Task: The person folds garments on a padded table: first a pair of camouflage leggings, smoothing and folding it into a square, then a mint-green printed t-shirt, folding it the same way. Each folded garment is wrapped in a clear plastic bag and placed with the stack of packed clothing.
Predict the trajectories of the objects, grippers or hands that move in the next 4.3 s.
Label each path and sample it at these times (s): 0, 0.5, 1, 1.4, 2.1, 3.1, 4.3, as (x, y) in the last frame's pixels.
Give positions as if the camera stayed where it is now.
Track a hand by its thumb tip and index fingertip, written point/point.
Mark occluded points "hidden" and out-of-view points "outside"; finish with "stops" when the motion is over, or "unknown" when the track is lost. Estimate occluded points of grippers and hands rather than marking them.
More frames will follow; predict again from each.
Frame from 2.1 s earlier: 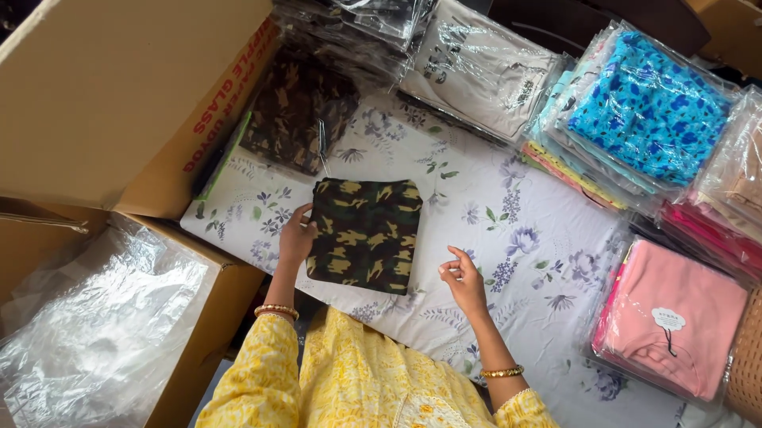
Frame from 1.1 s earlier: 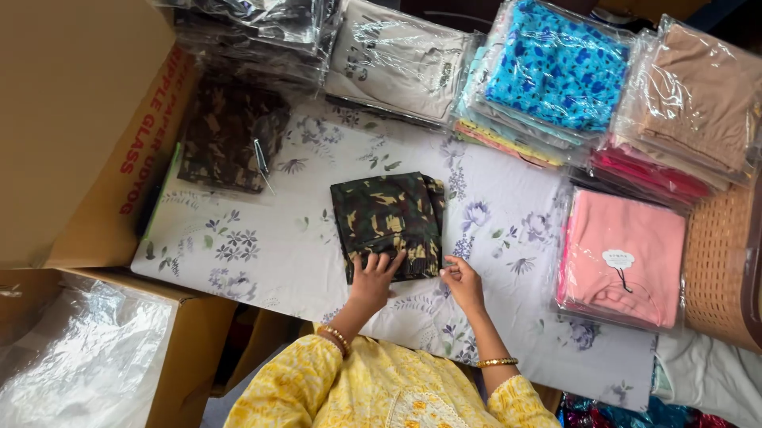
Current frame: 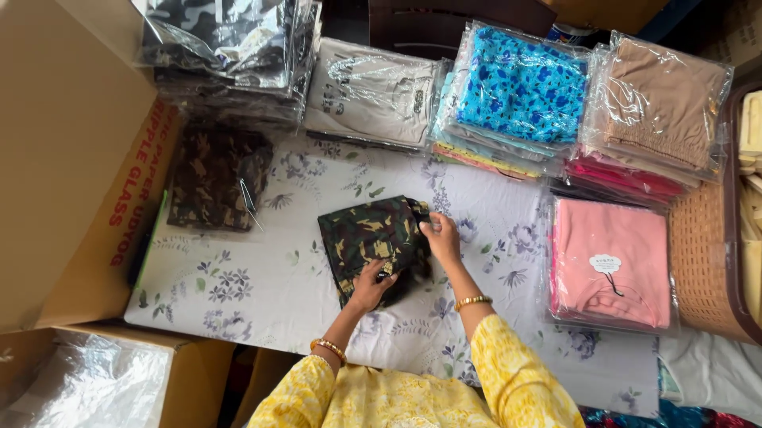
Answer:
left hand: (396, 277)/(389, 263) (369, 269)/(373, 269) (388, 270)/(384, 260) (415, 297)/(413, 264) (358, 270)/(345, 252) (373, 244)/(362, 219) (153, 389)/(130, 390)
right hand: (420, 226)/(428, 216) (414, 211)/(422, 207) (405, 211)/(404, 211) (421, 202)/(419, 197) (386, 256)/(391, 223) (377, 237)/(376, 208) (431, 291)/(444, 263)

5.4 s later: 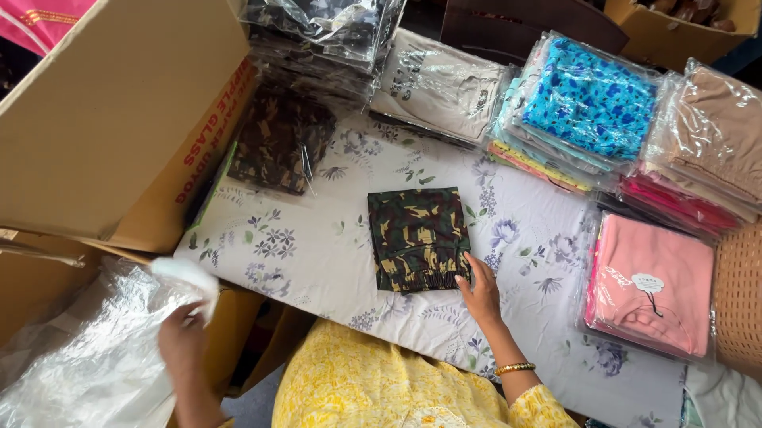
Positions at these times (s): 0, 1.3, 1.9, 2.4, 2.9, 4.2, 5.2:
green camouflage leggings: (419, 239) (419, 238) (496, 279) (481, 260) (505, 263) (478, 278) (543, 271)
clear plastic bag: (137, 321) (351, 268) (400, 250) (394, 256) (376, 246) (417, 238) (423, 246)
left hand: (206, 314)/(204, 301) (398, 285)/(383, 234) (435, 258)/(447, 227) (441, 287)/(454, 250) (437, 257)/(414, 221) (441, 263)/(441, 256) (443, 272)/(440, 275)
right hand: (458, 277)/(467, 254) (444, 255)/(446, 250) (534, 301)/(543, 286) (456, 311)/(481, 269) (515, 298)/(526, 269) (499, 313)/(508, 281) (555, 307)/(563, 291)

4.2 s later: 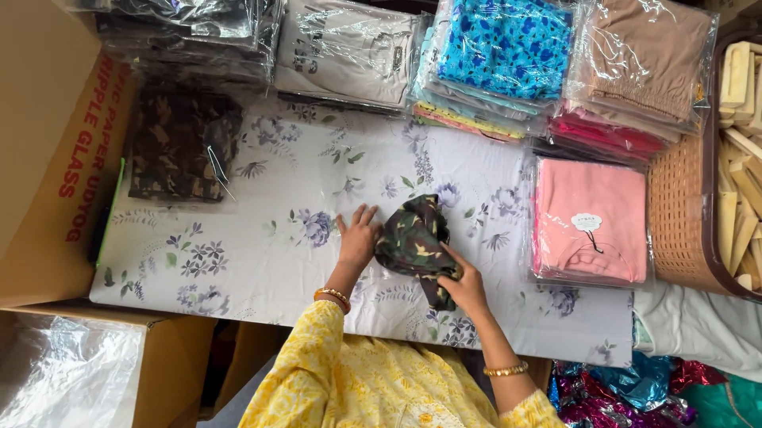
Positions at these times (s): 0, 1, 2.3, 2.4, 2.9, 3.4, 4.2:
green camouflage leggings: (417, 244) (474, 228) (495, 233) (495, 232) (504, 247) (489, 232) (399, 277)
clear plastic bag: (351, 214) (358, 222) (322, 166) (350, 170) (374, 191) stops
left hand: (381, 235)/(380, 228) (382, 245)/(381, 248) (342, 182)/(353, 157) (373, 182)/(383, 156) (386, 243)/(393, 218) (391, 258)/(397, 226) (382, 237)/(389, 230)
right hand: (441, 276)/(446, 242) (489, 263)/(495, 244) (506, 264)/(515, 248) (506, 265)/(515, 248) (513, 279)/(525, 264) (500, 265)/(508, 248) (429, 314)/(419, 275)

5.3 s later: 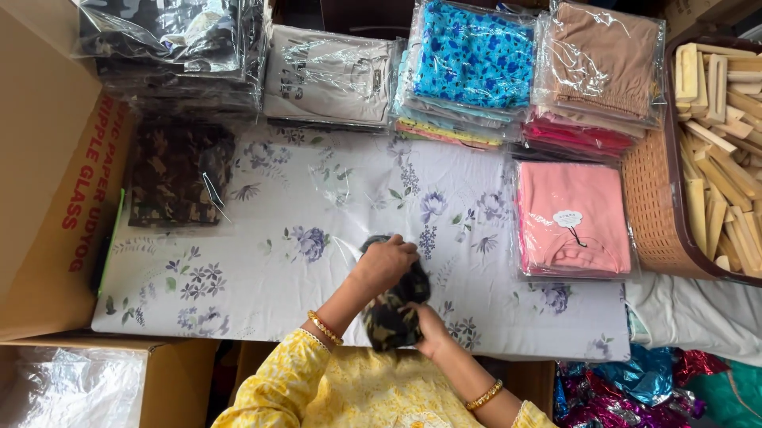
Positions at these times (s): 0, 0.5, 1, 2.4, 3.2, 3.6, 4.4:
green camouflage leggings: (395, 297) (383, 256) (386, 242) (406, 243) (400, 225) (401, 222) (404, 207)
clear plastic bag: (371, 226) (375, 228) (382, 229) (404, 227) (400, 224) (403, 221) (405, 215)
left hand: (402, 263)/(415, 253) (414, 276)/(417, 273) (427, 288)/(442, 274) (376, 278)/(365, 268) (379, 297)/(372, 279) (377, 296)/(369, 277) (371, 303)/(357, 266)
right hand: (409, 301)/(399, 301) (389, 311)/(394, 305) (406, 282)/(407, 267) (383, 309)/(385, 272) (407, 238)/(417, 211) (399, 239)/(411, 207) (408, 273)/(410, 243)

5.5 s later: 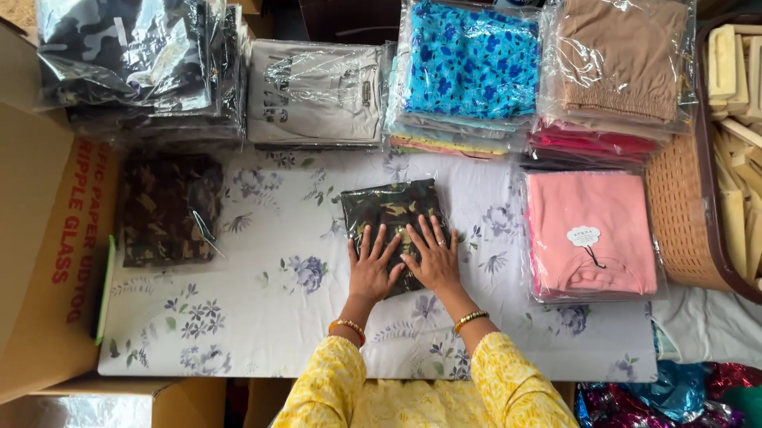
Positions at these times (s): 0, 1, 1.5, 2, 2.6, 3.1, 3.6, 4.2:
green camouflage leggings: (394, 232) (395, 234) (391, 235) (391, 243) (393, 248) (341, 251) (204, 215) (177, 209)
clear plastic bag: (394, 233) (396, 235) (394, 236) (392, 245) (394, 249) (343, 251) (207, 215) (181, 209)
left hand: (404, 264)/(398, 234) (355, 296)/(353, 299) (347, 294)/(344, 297) (349, 309)/(343, 303) (352, 291)/(338, 279) (288, 295)/(273, 276) (150, 259)/(132, 246) (173, 244)/(137, 232)
right hand: (402, 254)/(408, 223) (458, 278)/(456, 284) (450, 278)/(455, 287) (445, 291)/(456, 281) (428, 283)/(431, 277) (377, 283)/(381, 273) (234, 240)/(240, 236) (199, 231)/(212, 229)

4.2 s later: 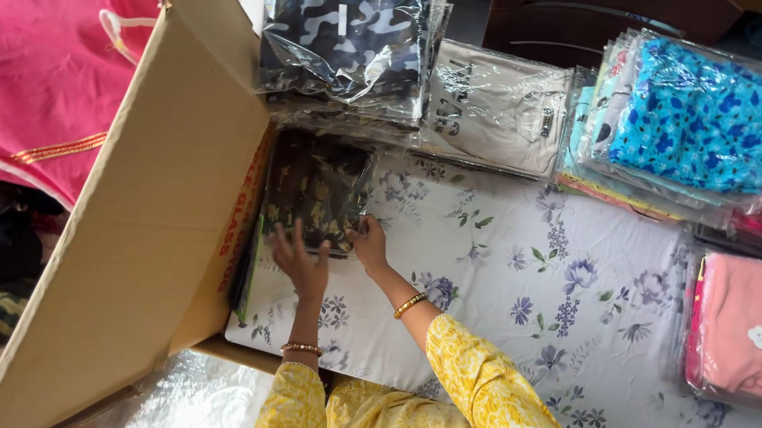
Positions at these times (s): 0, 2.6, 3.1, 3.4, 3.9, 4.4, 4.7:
green camouflage leggings: (317, 194) (293, 164) stops
clear plastic bag: (319, 194) (297, 166) stops
mint-green printed t-shirt: hidden hidden hidden hidden outside outside (479, 426)
right hand: (348, 231)/(361, 232) (470, 328)/(475, 324) (476, 323)/(482, 324) (487, 323)/(494, 324) (496, 365)/(541, 308) outside outside/(499, 421)

